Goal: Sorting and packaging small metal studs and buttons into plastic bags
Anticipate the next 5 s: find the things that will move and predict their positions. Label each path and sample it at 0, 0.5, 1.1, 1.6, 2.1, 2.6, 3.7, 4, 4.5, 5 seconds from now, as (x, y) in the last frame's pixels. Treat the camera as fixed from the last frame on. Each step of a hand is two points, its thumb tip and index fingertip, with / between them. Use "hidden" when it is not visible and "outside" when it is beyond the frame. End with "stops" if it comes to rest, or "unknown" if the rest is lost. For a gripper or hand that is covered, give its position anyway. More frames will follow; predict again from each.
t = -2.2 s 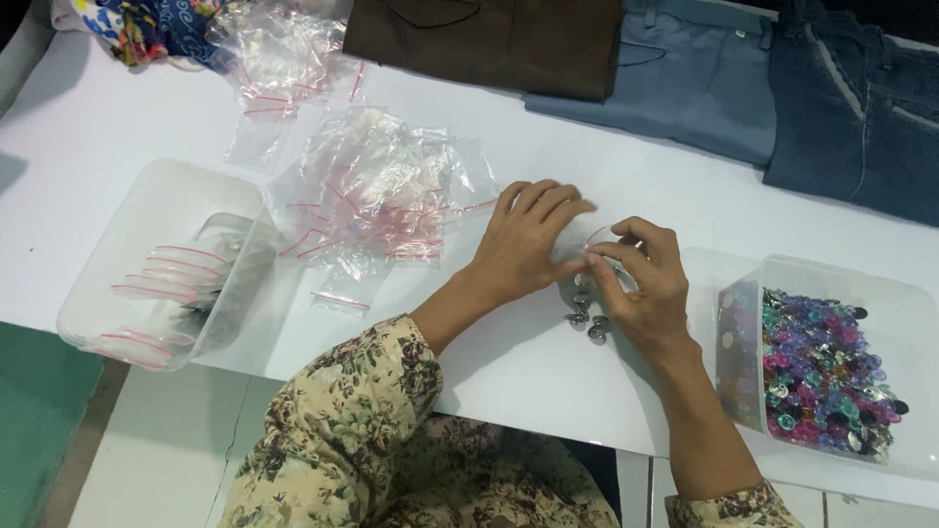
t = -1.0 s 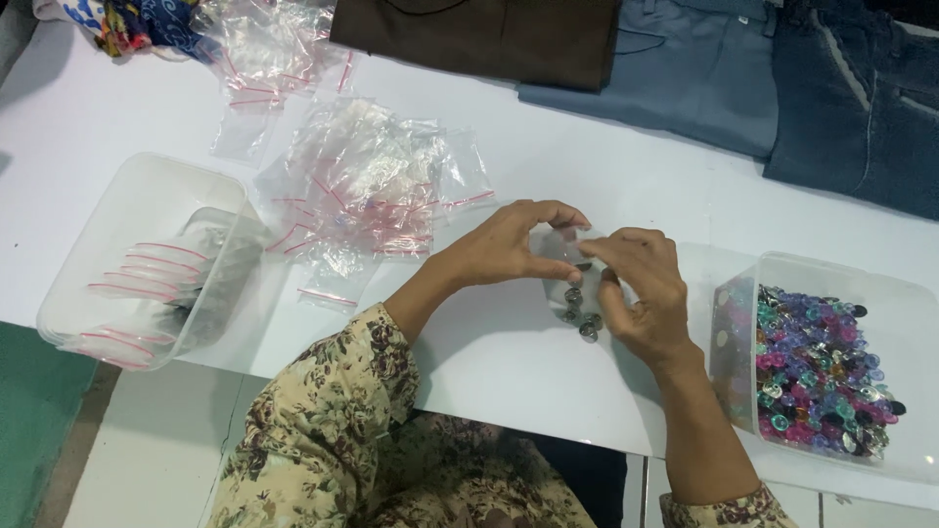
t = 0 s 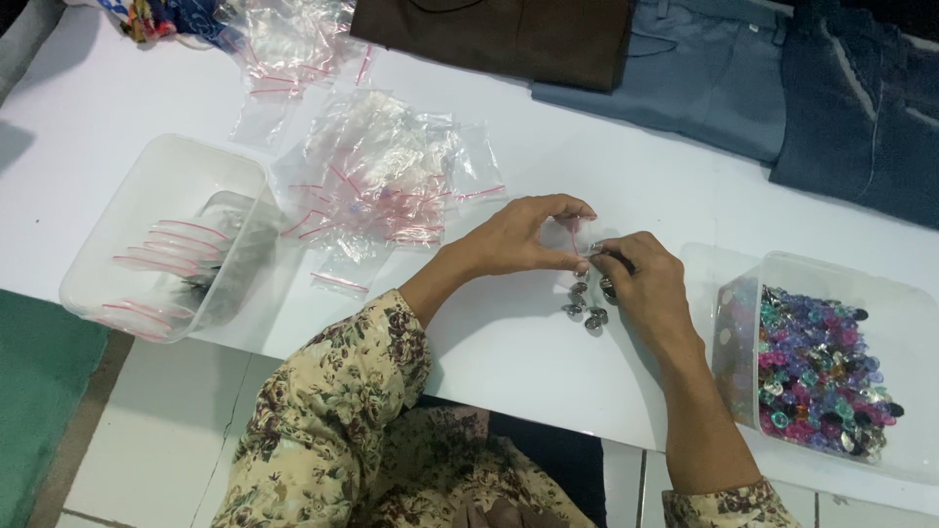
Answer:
small clear zip bag with red seal: (569, 238) (571, 239) (576, 247) (575, 199) (575, 202) (578, 221) (564, 194) (564, 196) (578, 214) (581, 234)
silver metal button: hidden hidden hidden (582, 272) (579, 270) (627, 233) hidden hidden hidden hidden
silver metal button: (607, 287) (607, 287) (607, 287) (607, 287) (607, 287) (607, 287) (607, 287) (580, 287) (601, 243) hidden
left hand: (586, 274)/(592, 217) (585, 274)/(591, 218) (591, 284)/(601, 226) (588, 233)/(590, 174) (587, 234)/(589, 178) (588, 257)/(593, 199) (573, 230)/(570, 170) (573, 231)/(573, 175) (586, 250)/(588, 192) (595, 269)/(600, 212)
right hand: (600, 255)/(599, 247) (606, 238)/(604, 226) (615, 238)/(615, 224) (627, 238)/(627, 232) (584, 270)/(579, 261) (635, 232)/(633, 225) (596, 283)/(590, 258) (583, 295)/(570, 275) (615, 255)/(608, 241) (627, 240)/(624, 227)

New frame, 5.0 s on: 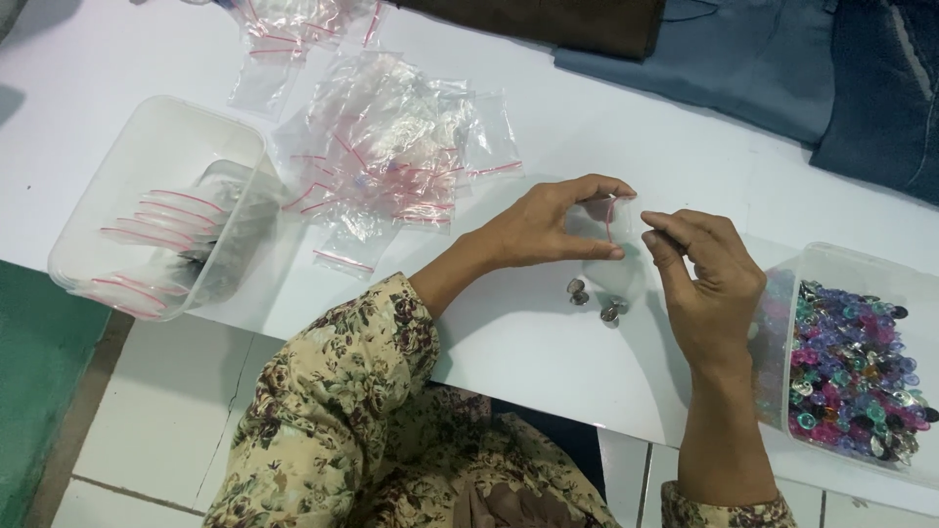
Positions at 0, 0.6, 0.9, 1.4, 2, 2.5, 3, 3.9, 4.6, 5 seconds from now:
small clear zip bag with red seal: (603, 220) (591, 185) (580, 147) (589, 175) (602, 217) (601, 222) (584, 169) (605, 212) (609, 229) (609, 232)
silver metal buttons: (577, 290) (577, 290) (577, 290) (582, 284) (641, 237) (625, 233) hidden hidden hidden hidden
silver metal buttons: (612, 311) (612, 311) (612, 311) (612, 311) (612, 311) (612, 311) (612, 311) (629, 246) (659, 243) hidden
left hand: (617, 259)/(625, 197) (607, 225)/(618, 162) (594, 189)/(594, 118) (604, 215)/(607, 146) (614, 255)/(628, 192) (614, 260)/(628, 197) (601, 211)/(604, 141) (617, 247)/(632, 187) (623, 269)/(640, 208) (625, 267)/(643, 214)
right hand: (654, 229)/(652, 215) (654, 235)/(646, 225) (567, 307)/(566, 264) (583, 286)/(577, 277) (637, 236)/(633, 218) (636, 233)/(633, 218) (600, 293)/(606, 261) (640, 252)/(645, 239) (639, 247)/(650, 228) (663, 232)/(673, 213)

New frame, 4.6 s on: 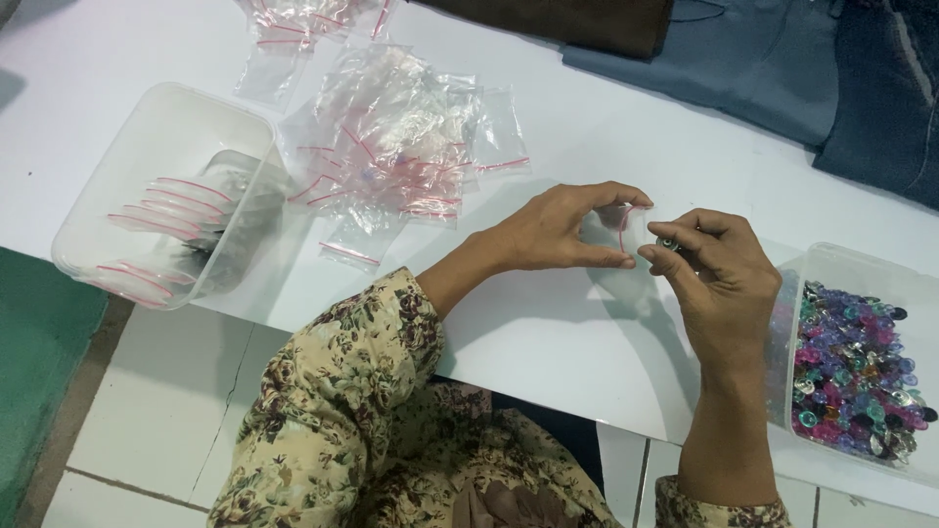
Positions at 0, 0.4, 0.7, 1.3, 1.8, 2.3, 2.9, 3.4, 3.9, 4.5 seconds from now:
small clear zip bag with red seal: (616, 227) (617, 231) (601, 225) (623, 232) (658, 204) (667, 202) (656, 211) (648, 197) (662, 203) (663, 213)
left hand: (629, 267)/(648, 207) (632, 265)/(651, 213) (627, 200)/(656, 188) (626, 208)/(651, 210) (626, 235)/(627, 223) (628, 241)/(619, 231) (624, 227)/(623, 231) (631, 215)/(631, 214) (629, 223)/(625, 217) (630, 237)/(628, 231)
right hand: (646, 245)/(658, 227) (671, 231)/(681, 212) (683, 224)/(687, 204) (627, 239)/(635, 232) (628, 229)/(638, 219) (633, 225)/(639, 224) (638, 228)/(643, 233) (656, 217)/(656, 211) (638, 225)/(640, 229) (631, 235)/(636, 234)

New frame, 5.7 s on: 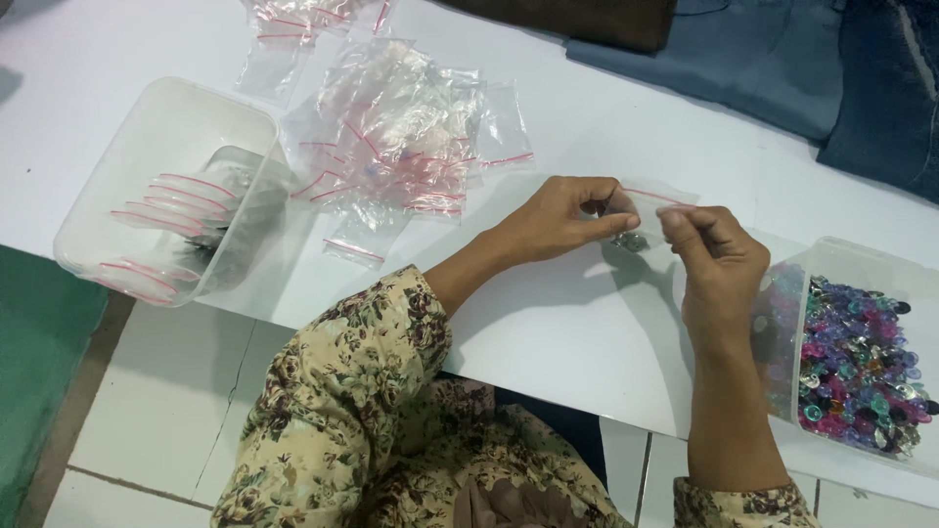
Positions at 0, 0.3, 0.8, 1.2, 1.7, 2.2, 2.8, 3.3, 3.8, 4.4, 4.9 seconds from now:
small clear zip bag with red seal: (647, 220) (646, 223) (640, 212) (633, 220) (626, 226) (542, 268) (340, 218) (134, 164) (196, 203) hidden hidden
left hand: (637, 224)/(631, 224) (634, 229)/(626, 230) (627, 221)/(616, 222) (637, 234)/(639, 211) (624, 209)/(620, 214) (462, 225)/(477, 215) (186, 235)/(198, 179) (190, 225)/(194, 215) (172, 217)/(178, 182) (623, 306)/(644, 292) (781, 407)/(761, 425)
right hand: (662, 212)/(663, 221) (664, 211)/(665, 216) (642, 223)/(653, 217) (667, 215)/(667, 213) (658, 224)/(659, 220) (596, 250)/(595, 249) (382, 172)/(390, 182) (140, 124)/(143, 124) (215, 193)/(215, 186) (670, 348)/(659, 326) (860, 447)/(809, 418)

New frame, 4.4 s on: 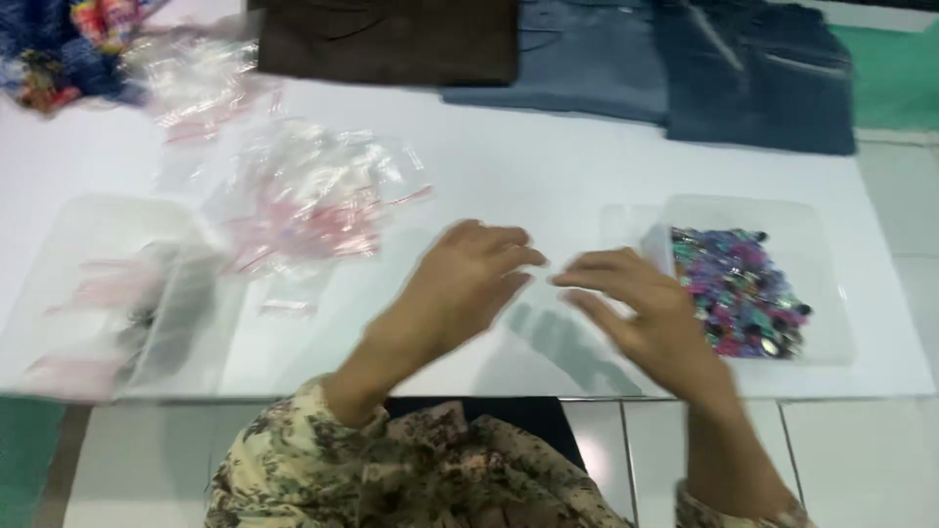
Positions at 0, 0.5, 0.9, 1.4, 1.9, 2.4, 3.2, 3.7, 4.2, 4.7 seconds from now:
silver metal button: hidden hidden hidden hidden hidden hidden (815, 230) (823, 231) (843, 229) (817, 225)
left hand: (529, 277)/(541, 261) (696, 335)/(687, 357) (678, 256)/(690, 266) (684, 248)/(694, 265) (677, 258)/(687, 268) (702, 269)/(702, 271) (722, 273)/(723, 288) (758, 268)/(756, 273) (748, 336)/(749, 345) (744, 327)/(744, 337)
right hand: (569, 298)/(554, 282) (765, 351)/(722, 339) (812, 286)/(762, 252) (749, 281)/(734, 254) (736, 282)/(730, 282) (787, 243)/(786, 241) (829, 235)/(825, 236) (838, 237)/(836, 238) (854, 235)/(854, 237) (831, 233)/(828, 232)

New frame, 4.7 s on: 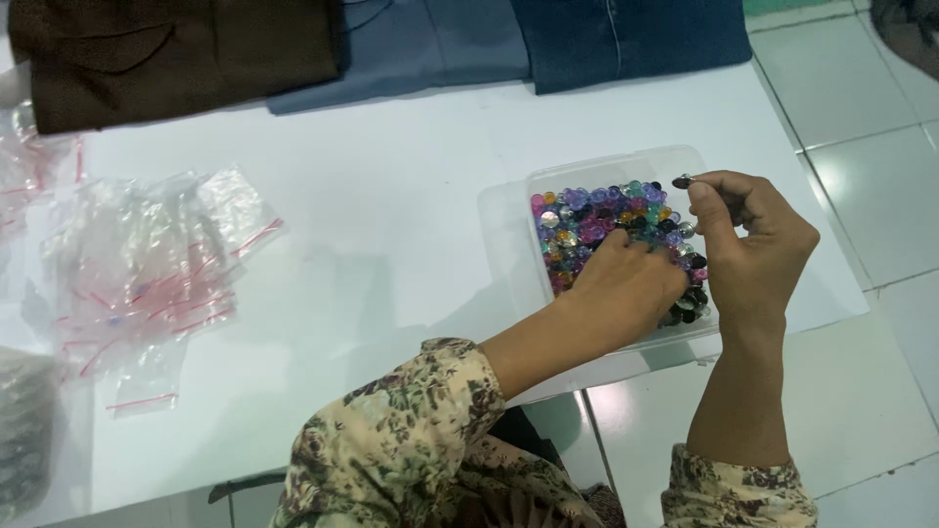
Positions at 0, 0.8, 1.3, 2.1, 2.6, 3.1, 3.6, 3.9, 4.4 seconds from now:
silver metal button: (682, 180) (464, 266) (423, 260) stops
silver metal button: hidden (428, 267) (407, 265) (400, 260) stops
silver metal button: hidden hidden hidden hidden hidden (661, 298) (418, 279) (415, 276) hidden
dark metal button: hidden hidden hidden hidden hidden (695, 281) (458, 347) (430, 281) (430, 283)
left hand: (650, 293)/(651, 303) (419, 271)/(418, 262) (394, 258)/(394, 247) (666, 288)/(675, 291) (665, 285)/(670, 291) (649, 297)/(642, 292) (406, 285)/(404, 284) (399, 283)/(398, 277) (410, 264)/(413, 252)
right hand: (699, 186)/(697, 184) (473, 264)/(477, 263) (436, 264)/(437, 257) (714, 307)/(712, 288) (715, 298)/(701, 284) (707, 283)/(709, 274) (467, 350)/(459, 334) (432, 272)/(434, 269) (452, 321)/(445, 310)

